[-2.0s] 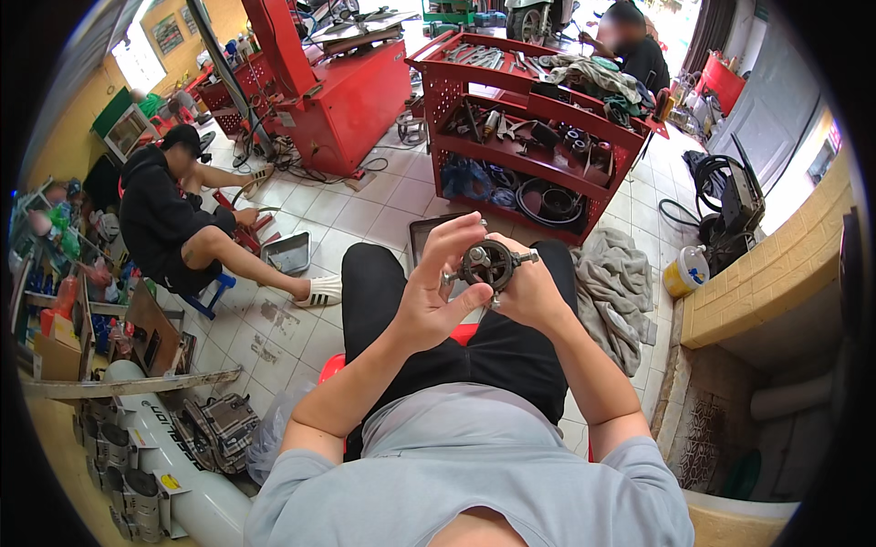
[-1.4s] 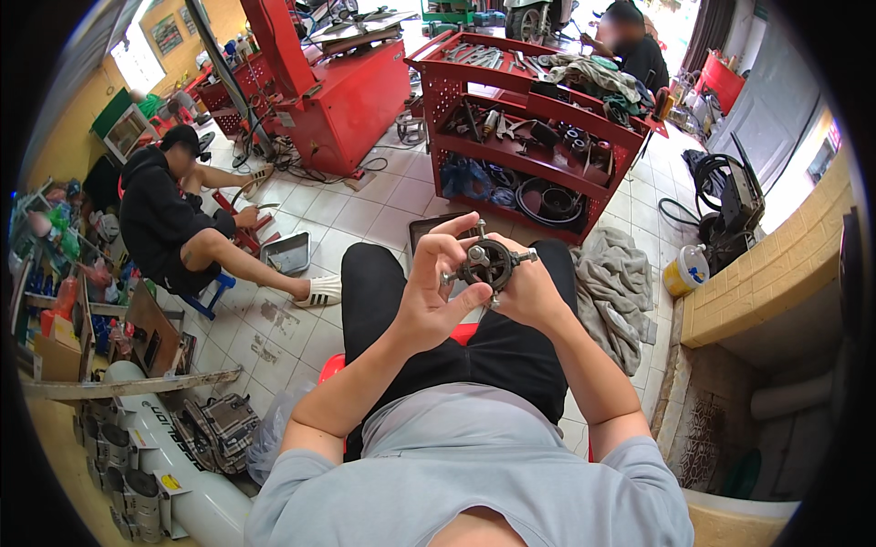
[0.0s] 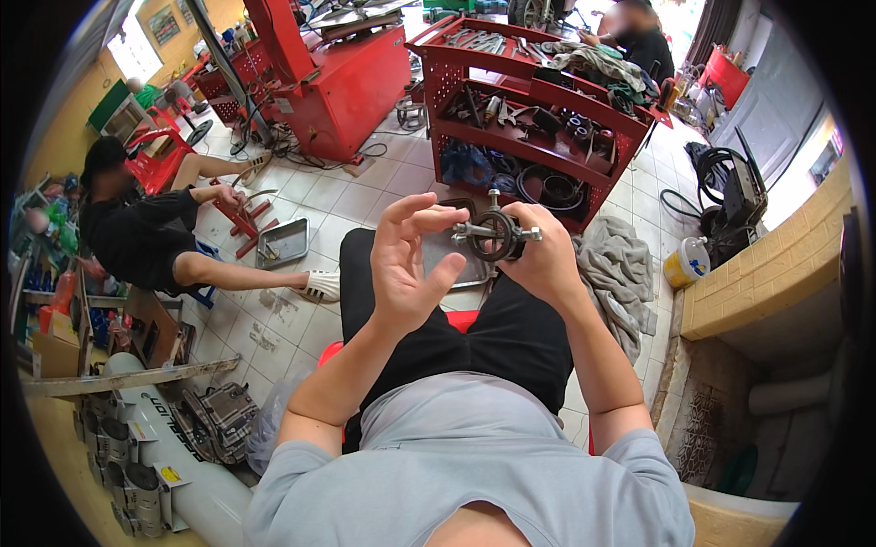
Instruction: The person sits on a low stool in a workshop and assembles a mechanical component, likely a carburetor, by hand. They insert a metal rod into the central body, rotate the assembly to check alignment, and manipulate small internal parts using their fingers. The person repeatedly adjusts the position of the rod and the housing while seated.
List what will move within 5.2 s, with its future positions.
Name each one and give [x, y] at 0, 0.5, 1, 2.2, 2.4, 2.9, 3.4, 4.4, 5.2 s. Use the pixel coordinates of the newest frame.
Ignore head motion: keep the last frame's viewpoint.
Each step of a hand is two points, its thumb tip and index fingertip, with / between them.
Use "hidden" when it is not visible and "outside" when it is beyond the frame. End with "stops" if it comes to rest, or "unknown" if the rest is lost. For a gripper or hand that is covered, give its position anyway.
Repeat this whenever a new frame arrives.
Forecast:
black metal ring assembly with silver bolts: [493, 235] [496, 233] [493, 233] [481, 247] stops
left hand: [464, 259]/[429, 191] [468, 263]/[435, 192] [471, 260]/[463, 207] [459, 250]/[450, 213] [457, 252]/[450, 214] [456, 249]/[449, 222] [451, 246]/[422, 192] [460, 255]/[447, 229] [458, 252]/[446, 218]
right hand: [500, 251]/[505, 217] [495, 252]/[505, 217] [492, 255]/[502, 218] [487, 263]/[491, 232] stops

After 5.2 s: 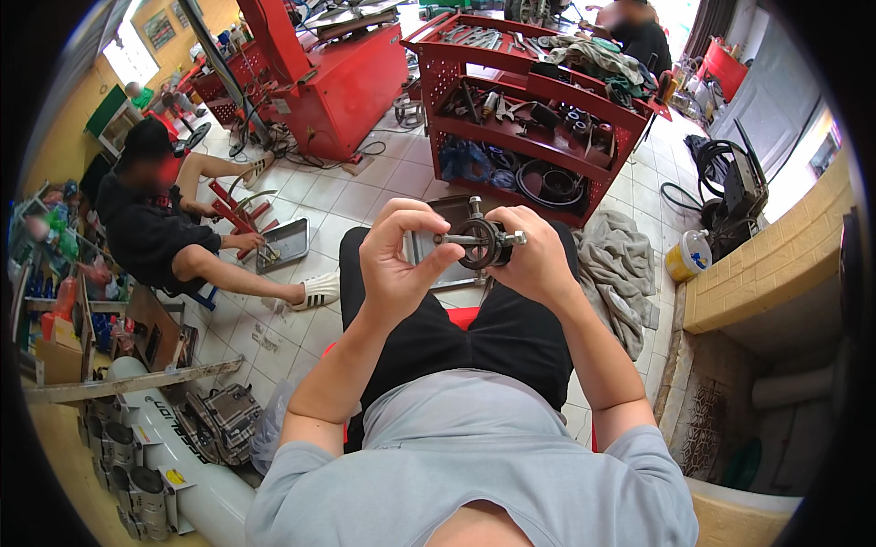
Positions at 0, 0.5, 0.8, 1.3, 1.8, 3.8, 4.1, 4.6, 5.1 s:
left hand: [455, 249]/[443, 215] [453, 248]/[444, 208] [458, 252]/[446, 217] [447, 250]/[412, 194] [452, 246]/[433, 209] [453, 242]/[438, 226] [454, 244]/[432, 227] [453, 251]/[443, 224] [444, 239]/[426, 227]

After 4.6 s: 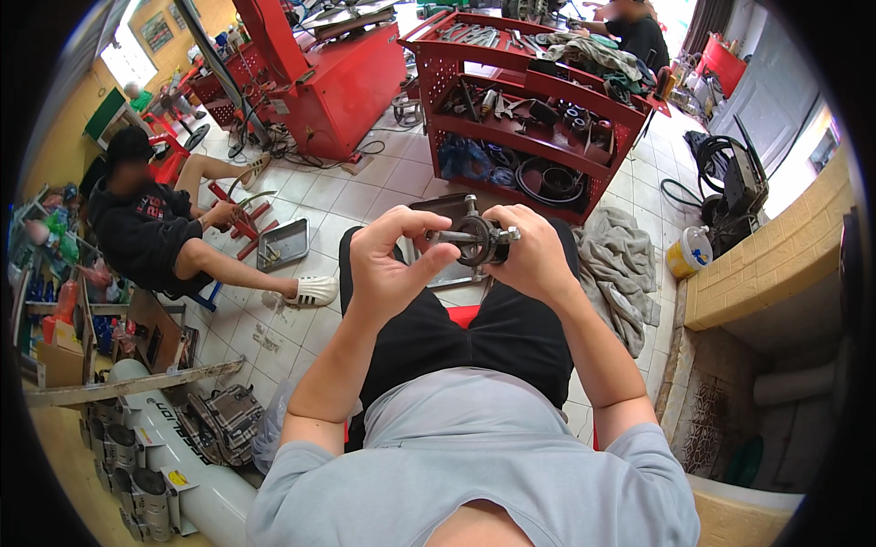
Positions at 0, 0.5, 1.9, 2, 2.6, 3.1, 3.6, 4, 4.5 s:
black metal ring assembly with silver bolts: [475, 241] [474, 243] [475, 237] [477, 236] [496, 223] [499, 215] [496, 226] [499, 233] [502, 231]
left hand: [452, 250]/[441, 222] [443, 238]/[424, 226] [433, 233]/[429, 221] [432, 231]/[427, 221] [416, 214]/[434, 211] [437, 216]/[456, 217] [462, 240]/[454, 235] [450, 230]/[460, 257] [460, 242]/[453, 227]

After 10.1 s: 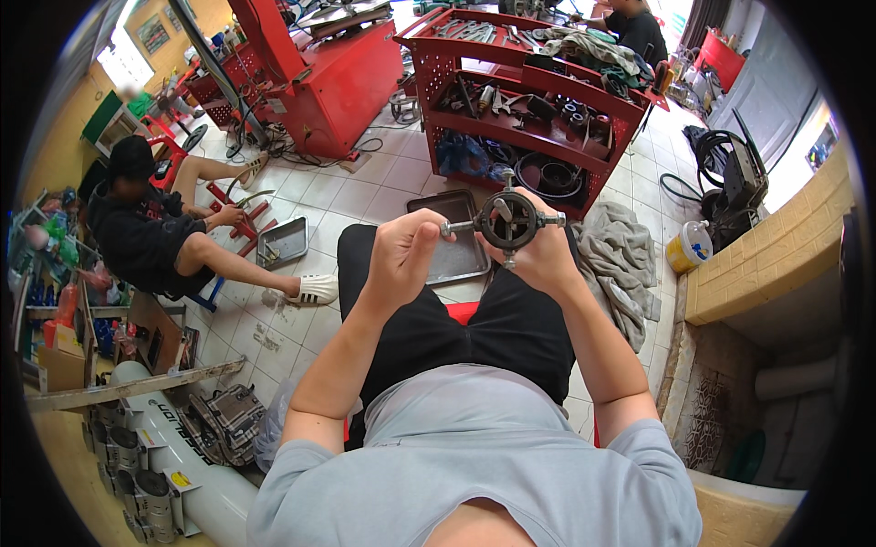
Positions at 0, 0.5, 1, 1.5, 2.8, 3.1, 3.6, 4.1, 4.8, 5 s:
left hand: [450, 232]/[447, 215] [454, 236]/[445, 212] [448, 233]/[442, 218] [454, 234]/[446, 221] [446, 231]/[443, 241] [445, 231]/[444, 234] stops

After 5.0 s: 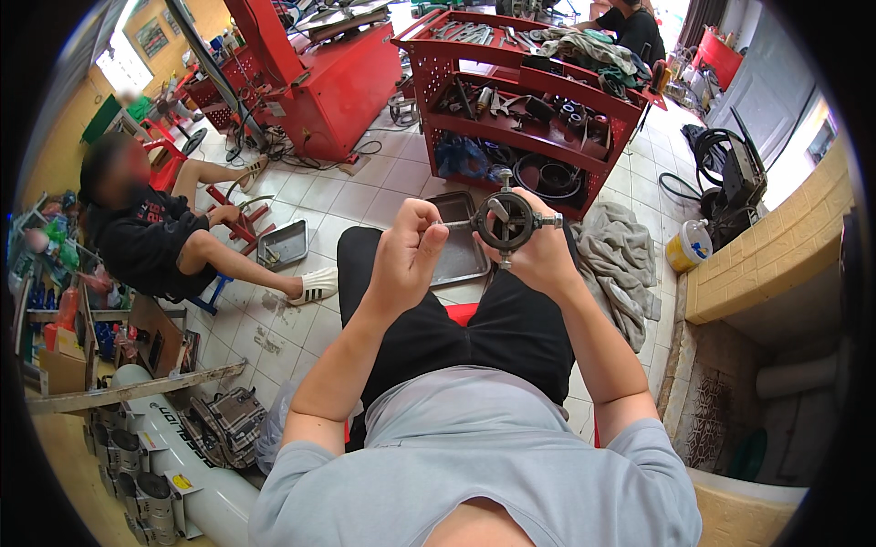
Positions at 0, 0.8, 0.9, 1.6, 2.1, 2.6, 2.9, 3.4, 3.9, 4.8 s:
left hand: [440, 221]/[437, 233] [446, 230]/[433, 250] [441, 227]/[428, 256] [434, 224]/[438, 247] [430, 221]/[432, 262] [431, 221]/[429, 238] [446, 231]/[438, 242] [428, 212]/[435, 239] [432, 222]/[430, 218] [422, 219]/[430, 252]

